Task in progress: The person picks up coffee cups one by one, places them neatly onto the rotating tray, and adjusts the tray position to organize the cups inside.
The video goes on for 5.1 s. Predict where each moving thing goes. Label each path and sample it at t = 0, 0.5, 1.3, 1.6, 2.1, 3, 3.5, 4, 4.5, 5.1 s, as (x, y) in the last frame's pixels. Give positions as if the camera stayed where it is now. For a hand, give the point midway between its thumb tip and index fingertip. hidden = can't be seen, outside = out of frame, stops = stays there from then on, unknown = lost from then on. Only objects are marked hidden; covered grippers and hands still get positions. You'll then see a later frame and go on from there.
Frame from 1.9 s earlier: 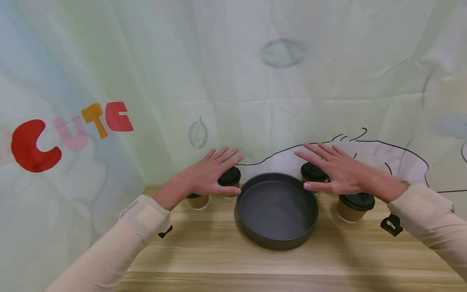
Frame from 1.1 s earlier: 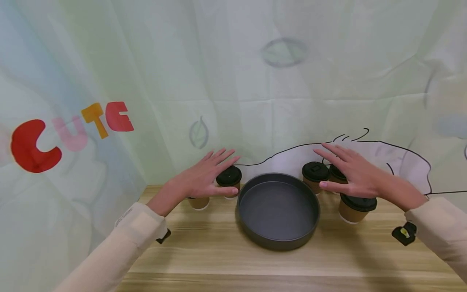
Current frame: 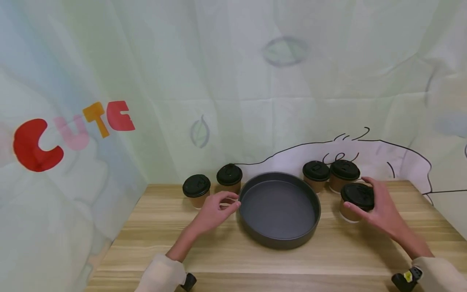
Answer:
brown coffee cup with black lid: (355, 202) (356, 201) (355, 200) (352, 199) (327, 182) (251, 192) (245, 196) (246, 190) stops
right hand: (343, 189) (342, 191) (342, 192) (342, 188) (318, 174) (246, 183) (238, 190) (251, 182) (303, 193) (307, 201)

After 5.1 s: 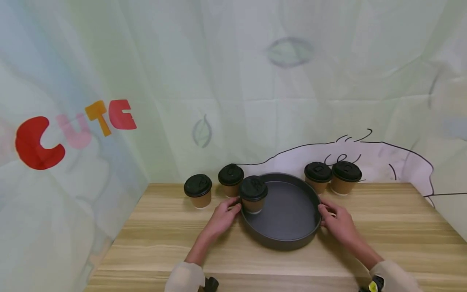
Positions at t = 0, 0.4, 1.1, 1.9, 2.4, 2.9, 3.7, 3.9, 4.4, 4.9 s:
brown coffee cup with black lid: (344, 178) (344, 178) (344, 178) (344, 178) (344, 178) (345, 177) (345, 177) (346, 177) (350, 178) (356, 166)
right hand: (308, 202) (307, 196) (308, 198) (311, 201) (341, 173) (336, 167) (336, 169) (336, 169) (339, 170) (345, 158)

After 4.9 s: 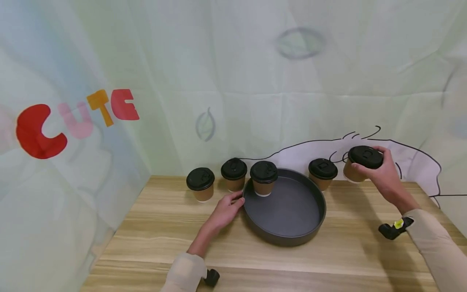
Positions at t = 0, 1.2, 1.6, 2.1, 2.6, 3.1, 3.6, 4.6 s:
brown coffee cup with black lid: (363, 164) (279, 196) (268, 202) (262, 204) (259, 202) (259, 201) (259, 201) (260, 190)
right hand: (351, 156) (267, 188) (256, 194) (250, 196) (247, 194) (247, 194) (247, 194) (305, 185)

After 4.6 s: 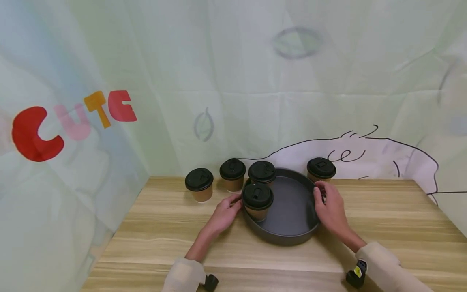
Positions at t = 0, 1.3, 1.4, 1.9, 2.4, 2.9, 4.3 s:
right hand: (304, 185) (309, 197) (309, 199) (312, 204) (321, 175) (311, 164) (317, 163)

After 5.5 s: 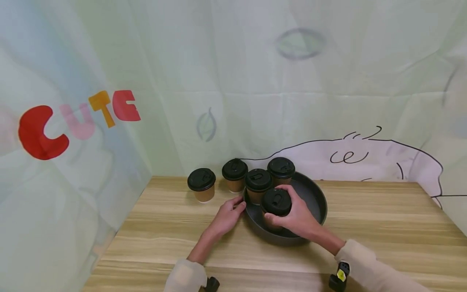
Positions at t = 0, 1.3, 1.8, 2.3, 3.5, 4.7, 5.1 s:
brown coffee cup with black lid: (277, 208) (266, 186) stops
right hand: (262, 200) (271, 190) (311, 188) (309, 203) stops

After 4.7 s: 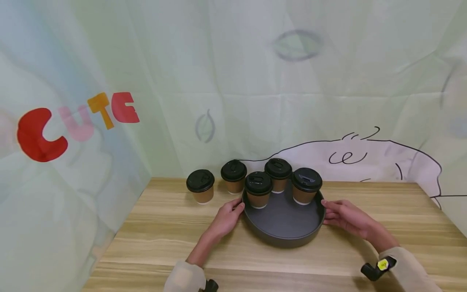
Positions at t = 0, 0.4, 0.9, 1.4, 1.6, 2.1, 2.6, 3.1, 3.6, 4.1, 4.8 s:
brown coffee cup with black lid: (201, 186) (201, 186) (201, 186) (203, 185) (203, 185) (202, 189) (228, 192) (256, 200) (265, 205) (269, 210) (269, 212)
left hand: (234, 199) (231, 195) (197, 169) (195, 173) (197, 175) (197, 179) (225, 183) (252, 190) (260, 194) (265, 200) (264, 202)

